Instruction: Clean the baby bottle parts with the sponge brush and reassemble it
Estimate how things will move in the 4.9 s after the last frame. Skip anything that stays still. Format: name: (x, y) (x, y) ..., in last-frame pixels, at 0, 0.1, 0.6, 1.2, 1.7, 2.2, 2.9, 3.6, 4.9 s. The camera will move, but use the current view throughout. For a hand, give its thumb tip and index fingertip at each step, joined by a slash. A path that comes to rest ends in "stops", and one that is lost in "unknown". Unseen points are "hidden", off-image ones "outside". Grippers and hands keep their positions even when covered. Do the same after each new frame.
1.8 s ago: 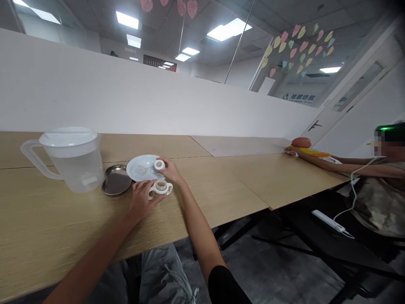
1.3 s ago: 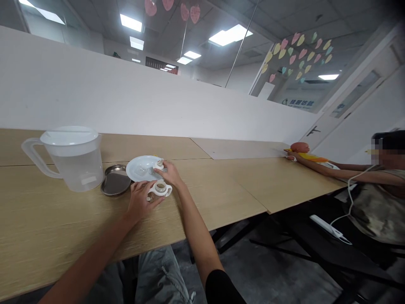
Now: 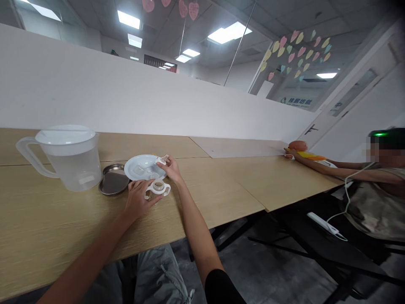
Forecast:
white bottle collar ring: (162, 160) (163, 161) (164, 163) (163, 164) (158, 169) (156, 173) stops
left hand: (161, 195)/(155, 182) (161, 195)/(155, 182) (161, 195)/(155, 182) (161, 195)/(156, 182) (161, 196)/(156, 183) (161, 196)/(155, 182) (143, 181)/(145, 178) (142, 182)/(146, 181) (143, 167)/(143, 158)
right hand: (157, 163)/(162, 160) (157, 163)/(162, 160) (162, 167)/(163, 160) (165, 169)/(160, 156) (157, 171)/(157, 166) (156, 173)/(156, 172) (175, 162)/(171, 163) (167, 174)/(166, 173) (178, 167)/(175, 167)

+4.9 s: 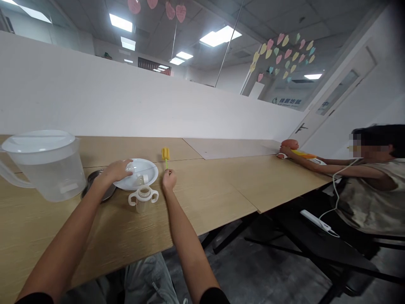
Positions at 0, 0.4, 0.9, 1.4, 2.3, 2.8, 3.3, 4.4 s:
yellow sponge brush with green handle: (166, 159) (166, 158) (166, 157) (166, 150) (165, 148) (165, 148) (165, 148) (143, 150)
bottle straw with white weight and disc: (126, 180) (126, 180) (126, 180) (126, 180) hidden hidden (140, 182) (126, 145)
clear bottle cap: (130, 167) (128, 164) (130, 166) (131, 163) (134, 175) hidden hidden (131, 176)
left hand: (132, 172)/(132, 163) (129, 166)/(125, 159) (126, 171)/(128, 161) (131, 165)/(131, 156) (128, 175)/(135, 169) (141, 177)/(138, 177) (144, 181)/(145, 184) (130, 142)/(129, 142)
right hand: (169, 170)/(167, 170) (169, 170)/(166, 171) (168, 170)/(166, 171) (169, 165)/(165, 168) (169, 163)/(164, 168) (169, 163)/(165, 168) (170, 163)/(165, 167) (155, 166)/(155, 170)

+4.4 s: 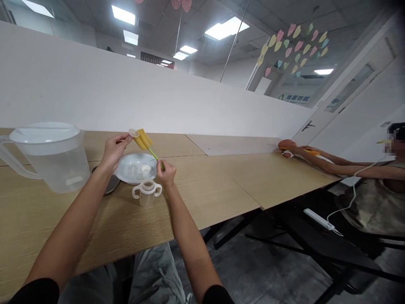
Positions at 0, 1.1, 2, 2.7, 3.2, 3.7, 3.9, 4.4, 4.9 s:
bottle straw with white weight and disc: (131, 135) (131, 137) (132, 142) (126, 139) (117, 155) (107, 175) (107, 175) (104, 177) (104, 177)
left hand: (133, 136)/(133, 136) (129, 138)/(128, 137) (135, 145)/(135, 138) (126, 138)/(126, 137) (115, 147)/(115, 148) (113, 165)/(107, 165) (110, 166)/(106, 164) (135, 169)/(135, 162) unknown

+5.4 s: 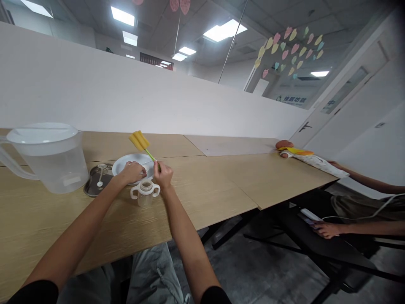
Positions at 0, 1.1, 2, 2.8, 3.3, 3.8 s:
clear bottle cap: (140, 172) (131, 135) (133, 141) (108, 167) (108, 168) (107, 171)
left hand: (146, 174)/(145, 174) (126, 133)/(128, 127) (137, 146)/(134, 134) (107, 165)/(107, 162) (108, 170)/(106, 163) (140, 177)/(140, 173)

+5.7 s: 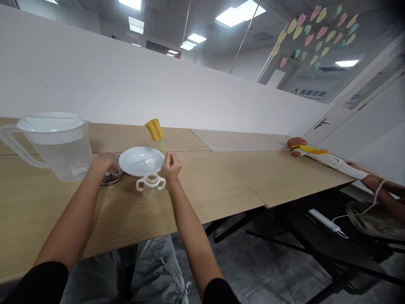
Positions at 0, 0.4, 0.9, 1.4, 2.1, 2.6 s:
white bottle collar ring: (149, 162) (149, 162) (145, 160) (142, 136) (143, 136) (111, 157)
yellow sponge brush with green handle: (158, 135) (158, 135) (158, 134) (152, 138) (149, 145) (149, 142)
left hand: (117, 172)/(116, 165) (149, 163)/(151, 160) (146, 164)/(146, 164) (143, 134)/(139, 126) (148, 138)/(144, 125) (117, 155)/(117, 149)
right hand: (169, 154)/(166, 160) (168, 153)/(166, 159) (168, 153)/(166, 159) (163, 156)/(162, 162) (158, 160)/(161, 163) (161, 158)/(162, 163)

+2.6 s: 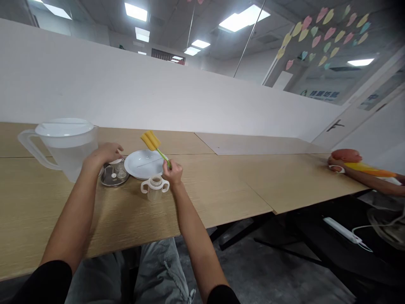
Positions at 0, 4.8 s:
yellow sponge brush with green handle: (154, 145) (170, 163)

